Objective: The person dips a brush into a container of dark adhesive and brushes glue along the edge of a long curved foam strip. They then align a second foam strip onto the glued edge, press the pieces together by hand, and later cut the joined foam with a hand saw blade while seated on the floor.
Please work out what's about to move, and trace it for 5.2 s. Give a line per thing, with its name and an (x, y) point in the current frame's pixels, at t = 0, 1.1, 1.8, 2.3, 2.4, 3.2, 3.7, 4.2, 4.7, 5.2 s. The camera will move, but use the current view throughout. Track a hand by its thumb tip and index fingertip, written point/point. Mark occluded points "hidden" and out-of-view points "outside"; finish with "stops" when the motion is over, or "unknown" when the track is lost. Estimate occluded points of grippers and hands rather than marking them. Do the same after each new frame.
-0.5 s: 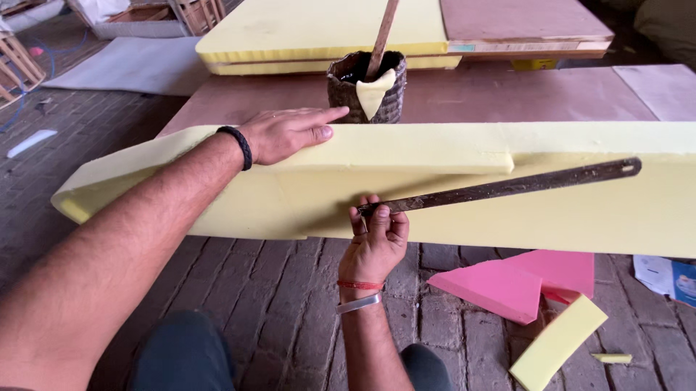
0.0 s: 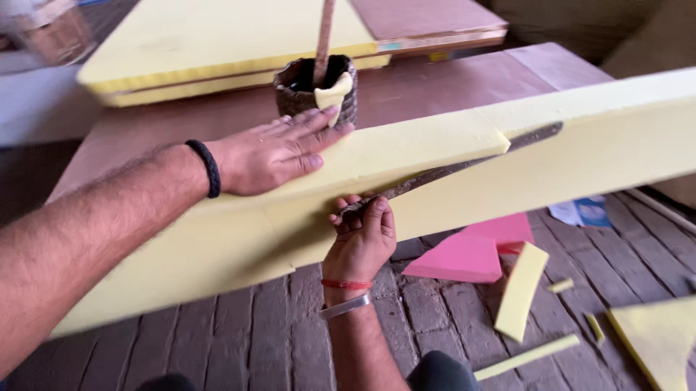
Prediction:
long metal saw blade: (455, 167) (237, 261) (272, 328) (465, 199) (472, 190) (443, 189) (367, 210) (330, 222) (329, 201) (260, 235)
thin yellow foam edge strip: (348, 182) (348, 182) (348, 182) (348, 182) (348, 182) (348, 182) (348, 182) (285, 219) (226, 226) (166, 243)
left hand: (319, 163)/(343, 128) (277, 231)/(317, 191) (250, 233)/(292, 194) (332, 210)/(367, 170) (329, 208)/(363, 168) (325, 203)/(359, 168) (328, 200)/(364, 168) (335, 193)/(369, 162) (223, 215)/(260, 177) (219, 206)/(257, 177)
right hand: (384, 203)/(369, 198) (216, 265)/(206, 259) (211, 343)/(204, 338) (407, 231)/(393, 226) (411, 232)/(398, 227) (385, 229)/(374, 223) (318, 246)/(305, 243) (279, 262)/(269, 258) (270, 254)/(258, 251) (214, 279)/(207, 280)

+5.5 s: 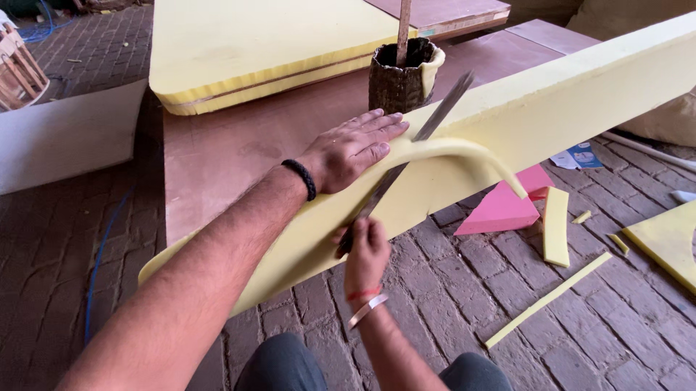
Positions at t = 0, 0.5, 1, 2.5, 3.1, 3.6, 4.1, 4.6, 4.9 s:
long metal saw blade: (402, 163) (358, 199) (365, 176) (325, 165) (297, 217) (271, 181) (258, 236) (241, 213) (239, 251)
thin yellow foam edge strip: (440, 147) (414, 153) (400, 146) (388, 151) (367, 154) (356, 153) (356, 154) (342, 156) (337, 161)
left hand: (387, 147)/(403, 122) (345, 174)/(355, 136) (305, 194)/(316, 154) (281, 202)/(286, 163) (222, 227)/(232, 191) (204, 224)/(219, 195) (115, 289)/(125, 246) (137, 308)/(141, 265) (142, 311)/(139, 268)
right hand: (360, 226)/(349, 229) (333, 245)/(326, 246) (331, 249)/(325, 252) (312, 258)/(307, 260) (293, 269)/(290, 271) (277, 268)/(274, 269) (260, 282)/(257, 282) (250, 292)/(249, 292) (245, 299)/(245, 298)

